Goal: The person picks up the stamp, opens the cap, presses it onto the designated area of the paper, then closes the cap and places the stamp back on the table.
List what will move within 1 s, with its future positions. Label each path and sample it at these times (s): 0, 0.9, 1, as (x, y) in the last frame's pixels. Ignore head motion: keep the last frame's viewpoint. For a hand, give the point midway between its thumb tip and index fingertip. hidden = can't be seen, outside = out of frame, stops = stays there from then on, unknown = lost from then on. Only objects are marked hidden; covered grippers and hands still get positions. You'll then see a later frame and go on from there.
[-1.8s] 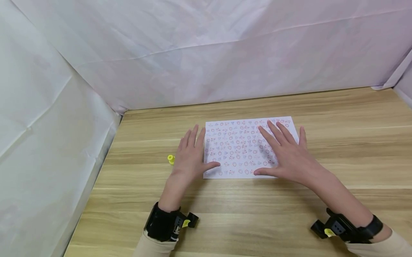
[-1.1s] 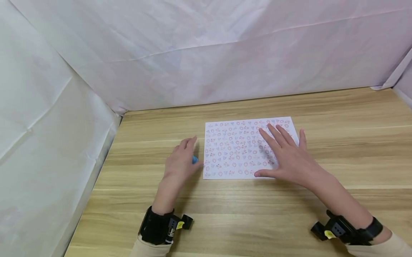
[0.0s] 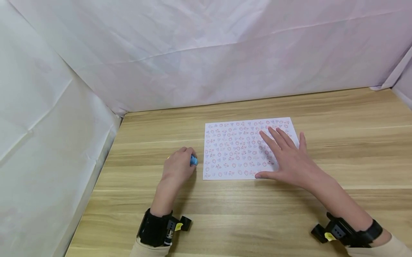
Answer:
blue stamp: (194, 161) (209, 156) (213, 156)
left hand: (193, 162) (208, 160) (212, 160)

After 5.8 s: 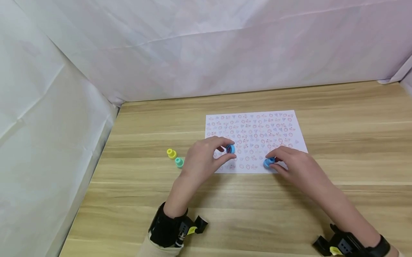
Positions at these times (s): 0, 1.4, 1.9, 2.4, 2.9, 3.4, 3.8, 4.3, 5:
blue stamp: (269, 163) (268, 167) (268, 167) (269, 166) (271, 153) (265, 153) (261, 155) stops
blue stamp cap: (231, 149) (232, 150) (233, 151) (233, 151) (237, 153) (242, 154) (245, 155) (248, 156) (251, 157)
left hand: (235, 151) (236, 152) (237, 152) (237, 153) (241, 155) (245, 155) (249, 157) (252, 158) (254, 159)
right hand: (269, 165) (270, 170) (270, 170) (270, 167) (274, 157) (268, 158) (264, 159) stops

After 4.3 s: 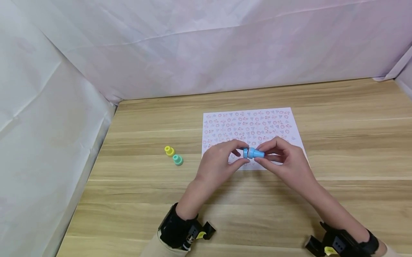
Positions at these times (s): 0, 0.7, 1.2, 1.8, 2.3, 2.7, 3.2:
blue stamp: (256, 153) (256, 154) (257, 154) (257, 156) (258, 155) (263, 152) (276, 146)
blue stamp cap: (245, 153) (248, 154) (248, 155) (249, 156) (249, 156) (256, 152) (268, 146)
left hand: (249, 155) (251, 156) (253, 156) (253, 157) (253, 157) (248, 154) (230, 150)
right hand: (259, 157) (259, 157) (260, 157) (260, 158) (261, 157) (268, 155) (280, 149)

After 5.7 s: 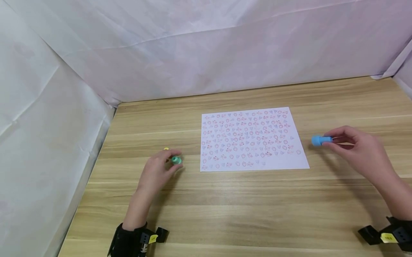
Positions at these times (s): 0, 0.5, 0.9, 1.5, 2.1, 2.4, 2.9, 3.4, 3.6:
blue stamp cap: (314, 141) (315, 146) (316, 149) (317, 150) (317, 151) (317, 151) (317, 151) hidden hidden
mint green stamp: (176, 160) (176, 161) (176, 161) (177, 161) (179, 156) (182, 155) (189, 152) (201, 151) (206, 150)
mint green stamp cap: (178, 163) (178, 163) (178, 163) (178, 164) (180, 159) (180, 158) (184, 154) (194, 153) (200, 151)
left hand: (181, 161) (180, 162) (179, 162) (179, 162) (180, 159) (182, 157) (187, 154) (199, 153) (205, 153)
right hand: (329, 141) (326, 145) (324, 148) (322, 148) (324, 143) (325, 140) (320, 138) (305, 138) (299, 140)

